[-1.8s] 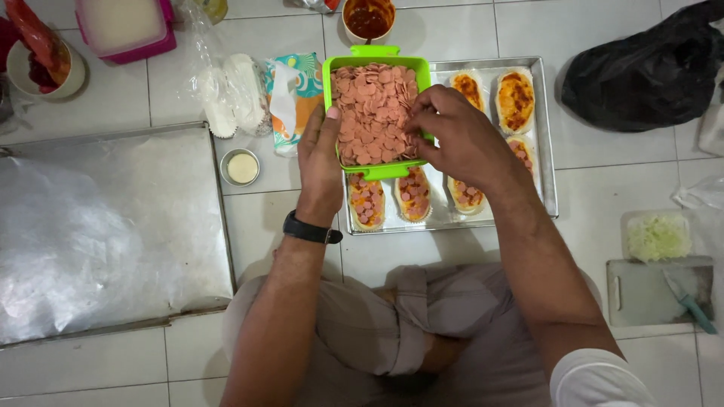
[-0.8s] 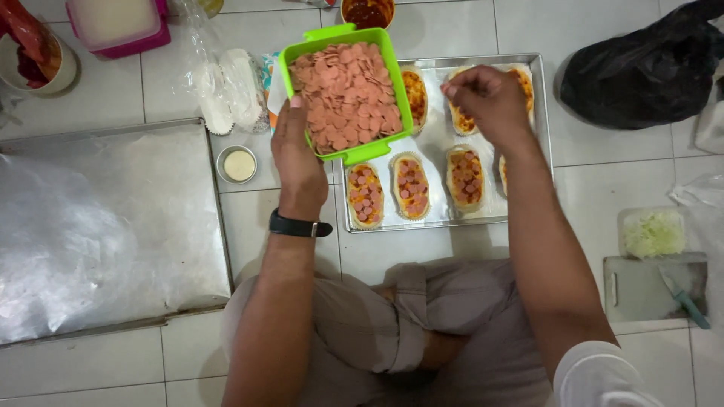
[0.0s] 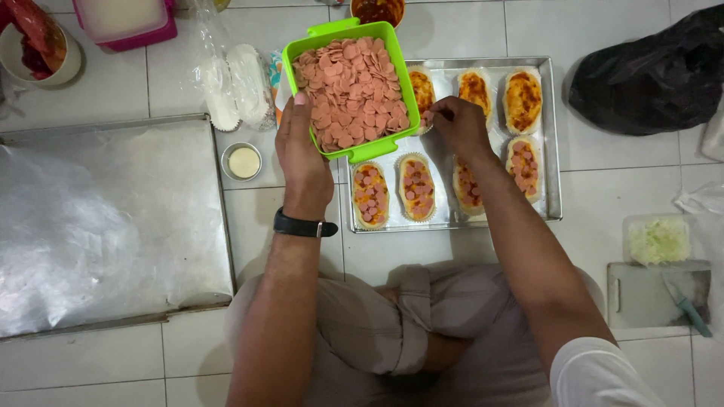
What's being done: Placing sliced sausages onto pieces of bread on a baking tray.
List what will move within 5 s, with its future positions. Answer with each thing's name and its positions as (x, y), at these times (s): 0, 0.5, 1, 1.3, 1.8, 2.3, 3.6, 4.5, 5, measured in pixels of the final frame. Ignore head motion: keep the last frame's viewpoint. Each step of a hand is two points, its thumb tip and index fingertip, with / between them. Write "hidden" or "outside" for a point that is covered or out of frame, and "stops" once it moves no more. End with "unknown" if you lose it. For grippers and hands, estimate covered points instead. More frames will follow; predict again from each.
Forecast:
green container of sliced sausages: (351, 92) (351, 90) (357, 89) (357, 88) (376, 99) (390, 106) (342, 81) (354, 86) (392, 109)
left hand: (297, 100)/(312, 85) (298, 97)/(315, 82) (302, 98)/(314, 82) (302, 96)/(315, 81) (329, 101)/(333, 85) (344, 104)/(339, 95) (290, 94)/(301, 76) (302, 94)/(313, 74) (348, 105)/(351, 87)
right hand: (430, 115)/(433, 110) (428, 114)/(428, 105) (428, 117)/(429, 109) (430, 108)/(433, 100) (446, 83)/(445, 71) (410, 140)/(406, 119) (417, 118)/(430, 115) (449, 78)/(451, 69) (403, 127)/(396, 103)

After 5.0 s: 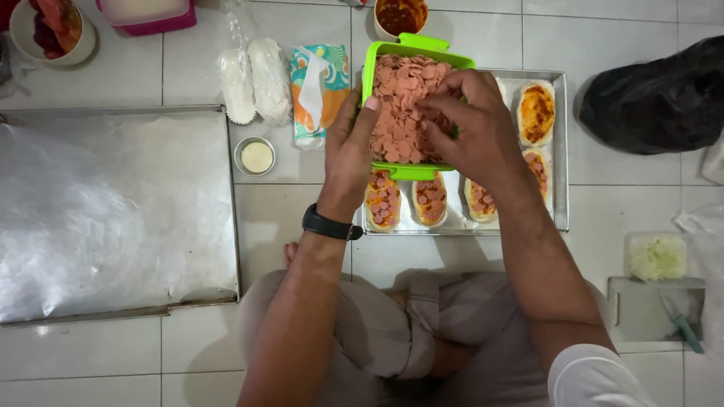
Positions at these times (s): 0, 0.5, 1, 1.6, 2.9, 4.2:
green container of sliced sausages: (414, 107) (415, 108) (375, 83) (365, 76) (411, 103) (376, 82)
pink sausage slice: hidden hidden (476, 69) (453, 100) hidden hidden
left hand: (371, 100)/(373, 82) (374, 100)/(372, 81) (329, 87)/(327, 73) (315, 85)/(321, 66) (371, 97)/(372, 80) (329, 86)/(328, 70)
right hand: (425, 127)/(421, 102) (425, 118)/(426, 103) (480, 70)/(477, 67) (458, 100)/(458, 98) (427, 116)/(428, 95) (475, 64)/(473, 62)

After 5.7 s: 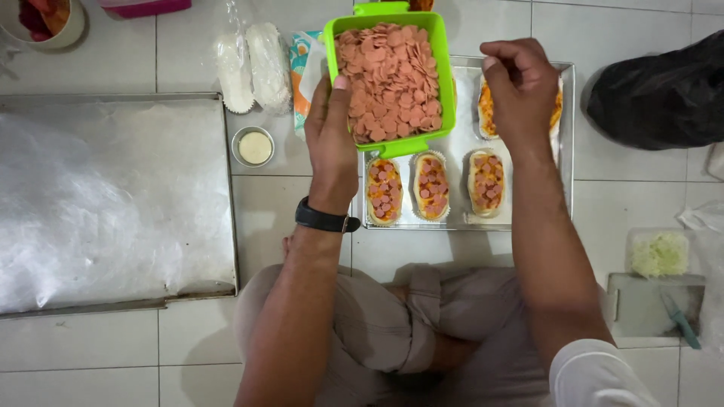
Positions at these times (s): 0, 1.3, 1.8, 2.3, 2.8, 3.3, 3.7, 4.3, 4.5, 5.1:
green container of sliced sausages: (388, 81) (414, 102) (415, 103) (391, 84) (365, 66) (373, 71) (374, 70) (399, 83) (411, 93) (417, 99)
pink sausage slice: hidden hidden hidden (475, 66) (445, 97) hidden hidden hidden hidden hidden
left hand: (338, 83)/(342, 63) (370, 93)/(377, 80) (373, 94)/(377, 81) (343, 85)/(339, 67) (310, 74)/(310, 56) (317, 75)/(330, 57) (319, 74)/(331, 56) (350, 83)/(354, 60) (368, 88)/(368, 67) (374, 90)/(374, 75)
right hand: (489, 64)/(484, 54) (423, 120)/(422, 109) (435, 124)/(427, 105) (478, 70)/(476, 62) (447, 95)/(449, 89) (441, 104)/(441, 95) (442, 105)/(442, 98) (477, 67)/(473, 58) (426, 114)/(424, 95) (416, 115)/(418, 99)

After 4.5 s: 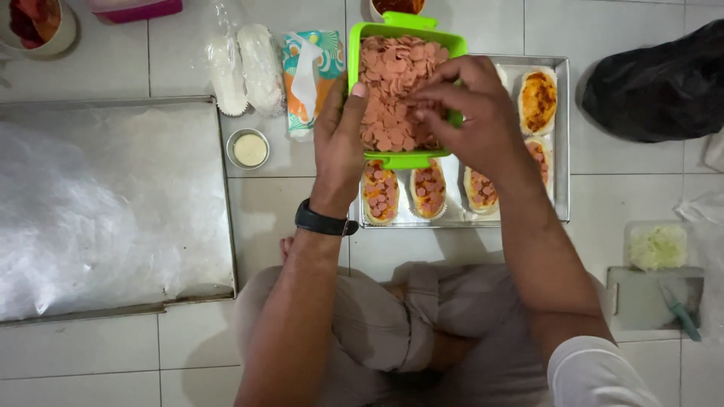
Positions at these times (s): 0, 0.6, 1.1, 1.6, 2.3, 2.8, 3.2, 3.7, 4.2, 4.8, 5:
green container of sliced sausages: (404, 92) (409, 98) (379, 78) (366, 66) (368, 67) stops
pink sausage slice: hidden (405, 107) (488, 50) (458, 81) (453, 86) (452, 83) (451, 85) (449, 78) hidden hidden hidden
left hand: (359, 88)/(360, 66) (365, 90)/(366, 74) (328, 79)/(329, 62) (309, 72)/(319, 54) (311, 72)/(321, 54) stops
right hand: (419, 113)/(417, 94) (409, 114)/(411, 98) (496, 54)/(496, 48) (460, 79)/(463, 75) (455, 82)/(458, 78) (456, 81)/(460, 75) (452, 83)/(456, 78) (455, 76)/(458, 71) (447, 86)/(447, 79) (446, 84)/(447, 73) (452, 72)/(451, 63)

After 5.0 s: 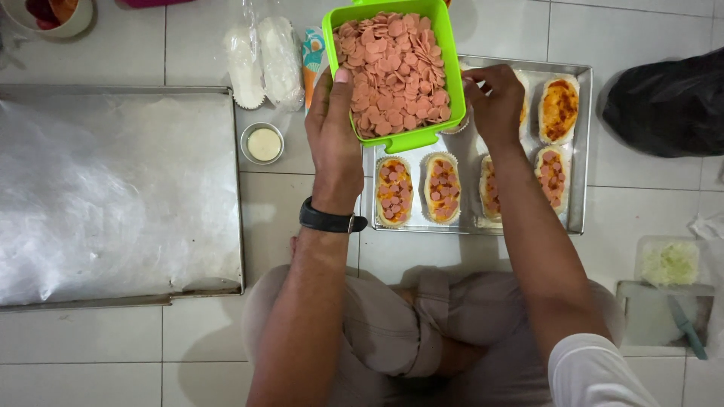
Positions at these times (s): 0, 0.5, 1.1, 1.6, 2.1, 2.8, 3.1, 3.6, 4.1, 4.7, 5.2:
green container of sliced sausages: (394, 74) (390, 70) (391, 69) (389, 70) (393, 69) (390, 67) (391, 64) (402, 73) (460, 132) (460, 132) (376, 65)
pink sausage slice: hidden hidden hidden hidden hidden hidden hidden hidden hidden (462, 128) (505, 86)
left hand: (339, 76)/(347, 58) (336, 74)/(345, 58) (335, 74)/(344, 59) (334, 76)/(342, 55) (337, 75)/(340, 59) (334, 73)/(340, 56) (331, 70)/(336, 55) (349, 75)/(358, 54) (422, 114)/(419, 101) (422, 115)/(416, 100) (327, 68)/(338, 50)
right hand: (467, 83)/(466, 73) (454, 91)/(460, 84) (457, 90)/(460, 84) (449, 100)/(456, 90) (456, 76)/(459, 70) (455, 84)/(464, 79) (454, 86)/(464, 78) (505, 73)/(507, 66) (477, 132)/(476, 114) (468, 136)/(468, 121) (511, 88)/(510, 82)

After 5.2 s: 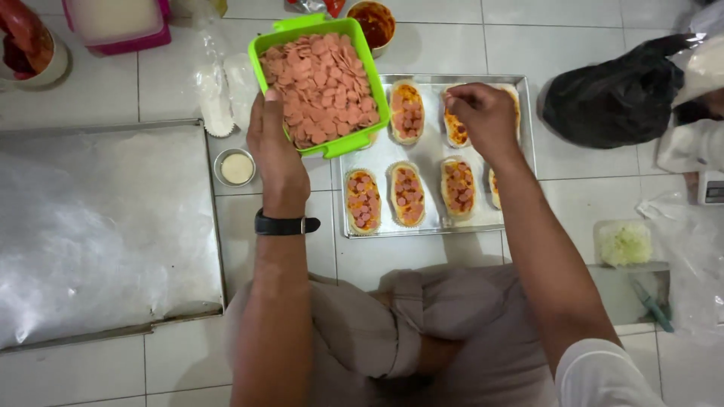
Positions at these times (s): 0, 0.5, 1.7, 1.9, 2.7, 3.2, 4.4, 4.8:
green container of sliced sausages: (319, 88) (320, 81) (320, 79) (324, 80) (339, 86) (343, 89) (343, 91) (320, 83)
pink sausage slice: (447, 97) (414, 93) hidden hidden hidden hidden hidden hidden
pink sausage slice: hidden hidden hidden hidden hidden hidden (358, 79) (434, 72)
left hand: (270, 95)/(282, 78) (265, 92)/(274, 75) (266, 89)/(283, 70) (270, 88)/(283, 71) (286, 92)/(293, 74) (292, 92)/(302, 75) (294, 95)/(303, 75) (268, 92)/(270, 81)
right hand: (451, 98)/(451, 93) (416, 92)/(414, 89) (403, 82)/(408, 78) (410, 84)/(417, 80) (376, 72)/(371, 59) (351, 108)/(347, 93) (363, 81)/(364, 77) (441, 56)/(436, 58)

